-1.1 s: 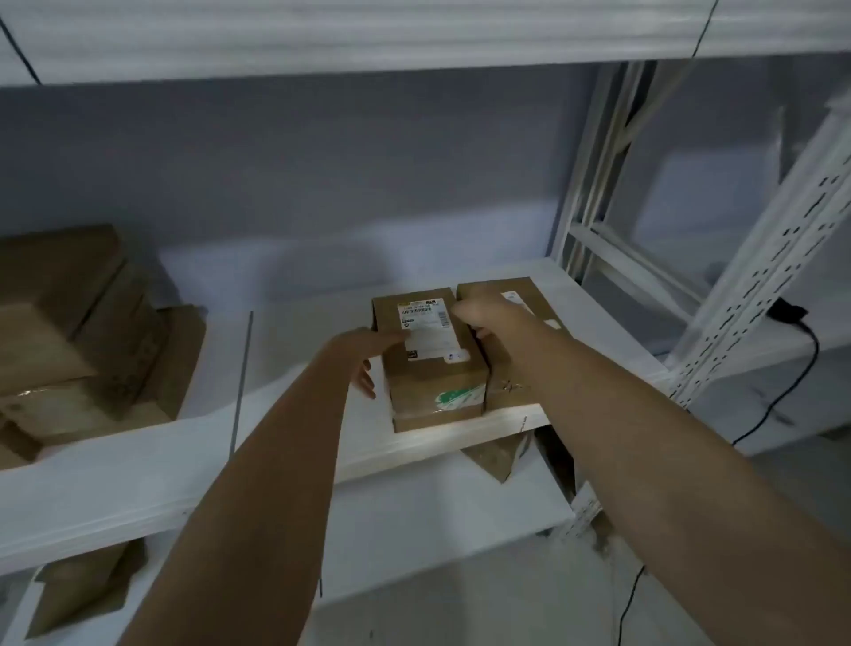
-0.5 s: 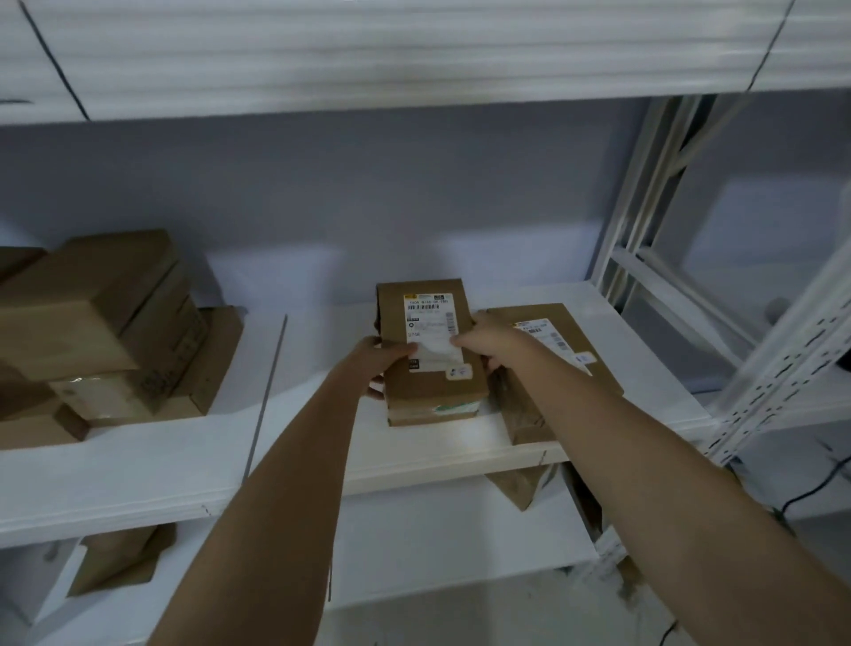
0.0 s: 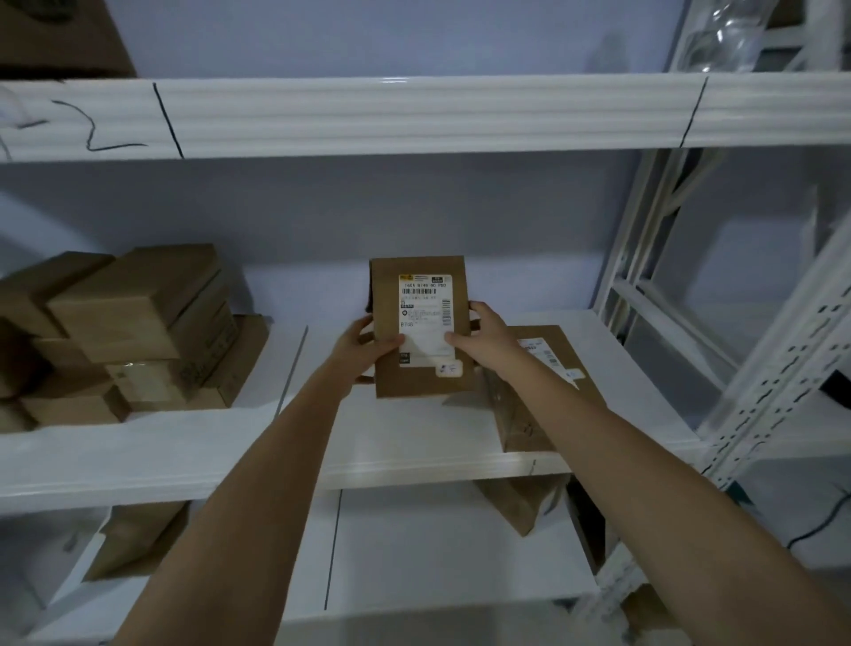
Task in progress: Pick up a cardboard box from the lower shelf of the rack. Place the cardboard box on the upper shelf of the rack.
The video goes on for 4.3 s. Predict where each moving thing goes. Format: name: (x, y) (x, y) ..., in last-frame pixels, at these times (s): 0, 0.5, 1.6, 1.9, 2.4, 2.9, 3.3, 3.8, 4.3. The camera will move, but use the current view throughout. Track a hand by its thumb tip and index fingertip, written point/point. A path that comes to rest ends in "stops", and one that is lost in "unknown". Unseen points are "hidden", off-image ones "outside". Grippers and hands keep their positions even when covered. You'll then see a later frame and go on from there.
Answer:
cardboard box with green tape: (420, 326) (304, 382) hidden hidden outside outside outside outside outside
left hand: (404, 337)/(379, 318) (282, 401)/(250, 370) outside outside outside outside outside outside (58, 423)/(76, 428)
right hand: (445, 335)/(458, 305) (342, 388)/(355, 345) outside outside outside outside outside outside (121, 429)/(121, 429)

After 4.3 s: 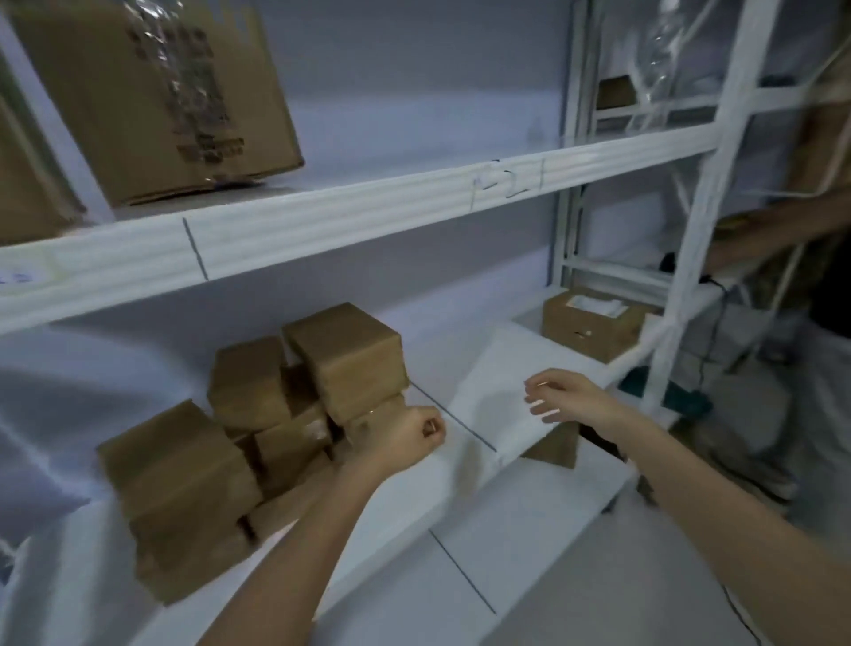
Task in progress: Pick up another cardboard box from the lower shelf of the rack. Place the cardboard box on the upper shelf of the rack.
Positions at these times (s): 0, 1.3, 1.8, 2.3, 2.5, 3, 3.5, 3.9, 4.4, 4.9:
cardboard box with white label: (594, 324) (594, 324) (593, 326) (591, 305) (588, 293) (589, 281) (576, 284) (556, 306) (552, 310) (555, 120)
left hand: (440, 433)/(439, 438) (590, 310)/(568, 325) (599, 309)/(576, 322) (608, 303)/(563, 312) (610, 294)/(572, 294) (610, 284)/(572, 279) (600, 291)/(560, 281) (593, 317)/(548, 306) (606, 333)/(548, 312) (619, 151)/(528, 85)
right hand: (526, 388)/(523, 390) (649, 296)/(649, 299) (620, 291)/(614, 306) (629, 295)/(610, 289) (632, 294)/(610, 279) (634, 285)/(613, 266) (626, 290)/(602, 267) (612, 307)/(581, 282) (625, 321)/(585, 281) (631, 195)/(602, 115)

